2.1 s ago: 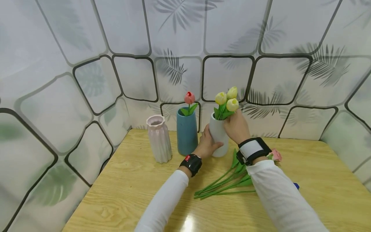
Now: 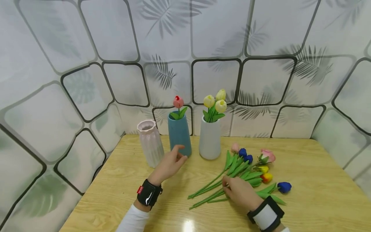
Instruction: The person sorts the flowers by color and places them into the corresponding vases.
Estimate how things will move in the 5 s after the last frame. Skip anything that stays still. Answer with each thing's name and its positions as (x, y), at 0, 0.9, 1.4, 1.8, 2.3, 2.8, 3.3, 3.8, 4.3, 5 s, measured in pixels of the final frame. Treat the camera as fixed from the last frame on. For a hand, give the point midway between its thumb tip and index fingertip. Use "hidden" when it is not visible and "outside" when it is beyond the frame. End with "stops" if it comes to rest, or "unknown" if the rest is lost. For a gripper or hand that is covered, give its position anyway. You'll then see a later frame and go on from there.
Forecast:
pink rose: (258, 163) (263, 164) (260, 158) (267, 159) (268, 157) (254, 128) (222, 115) (201, 94) (188, 95) (186, 97)
left hand: (186, 152) (184, 156) (180, 157) (174, 148) (174, 138) (177, 130) (176, 133) stops
right hand: (222, 188) (233, 172) (230, 173) (225, 171) (220, 156) (204, 123) (190, 115) (183, 113) (184, 114) (186, 133)

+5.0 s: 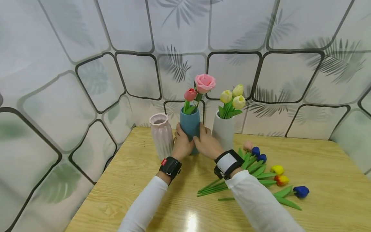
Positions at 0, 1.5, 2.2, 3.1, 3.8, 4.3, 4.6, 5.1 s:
blue tulip: (254, 166) (254, 166) (261, 172) (259, 168) (261, 165) (259, 163) (262, 158) (258, 152)
left hand: (187, 130) (198, 156) (197, 157) (197, 159) (186, 147) (153, 133) (159, 143) (161, 144)
right hand: (198, 129) (231, 182) (232, 187) (241, 171) (239, 168) (238, 168) (237, 165) (217, 152)

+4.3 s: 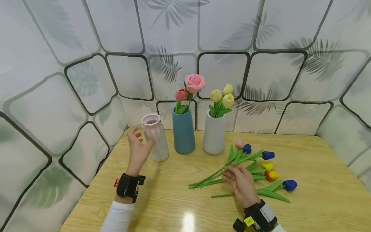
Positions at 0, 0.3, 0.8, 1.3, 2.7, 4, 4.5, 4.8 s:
blue tulip: (247, 159) (251, 153) (247, 147) (217, 120) (154, 114) (159, 110) stops
left hand: (146, 133) (152, 143) (154, 145) stops
right hand: (230, 165) (228, 162) (208, 149) (179, 119) (159, 122) (180, 174) (208, 169) (217, 170)

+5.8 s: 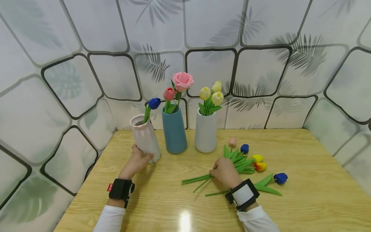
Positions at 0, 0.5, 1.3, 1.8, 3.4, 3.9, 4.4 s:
pale pink tulip: (228, 155) (221, 151) (236, 150) (241, 145) hidden (186, 114) (179, 108)
left hand: (145, 147) (140, 146) (142, 161) (144, 167) (171, 134) stops
right hand: (213, 173) (217, 162) (214, 160) (213, 158) unknown

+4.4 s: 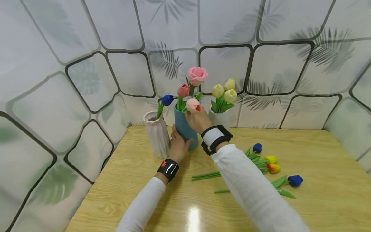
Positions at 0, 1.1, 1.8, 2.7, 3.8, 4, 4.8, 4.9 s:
blue tulip: (252, 155) (252, 155) (252, 155) (252, 155) (252, 163) (243, 157) (246, 160) (248, 159)
left hand: (182, 131) (181, 140) (185, 152) (182, 152) (181, 152) (181, 152) (169, 153) (165, 154)
right hand: (187, 111) (202, 147) (232, 161) (226, 176) (224, 172) (223, 165) (226, 159) (225, 159)

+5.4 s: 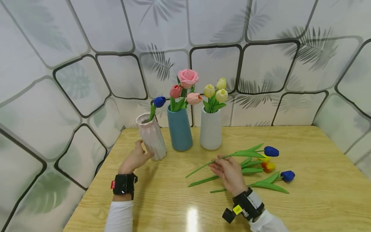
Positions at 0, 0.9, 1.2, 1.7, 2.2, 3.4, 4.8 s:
blue tulip: (243, 153) (213, 133) (193, 126) (175, 114) (152, 108) (142, 117) (142, 117)
left hand: (148, 146) (149, 142) (149, 142) (148, 142) (149, 141) (151, 150) (155, 156)
right hand: (217, 157) (179, 126) (163, 116) (152, 114) (151, 121) (205, 175) (217, 188)

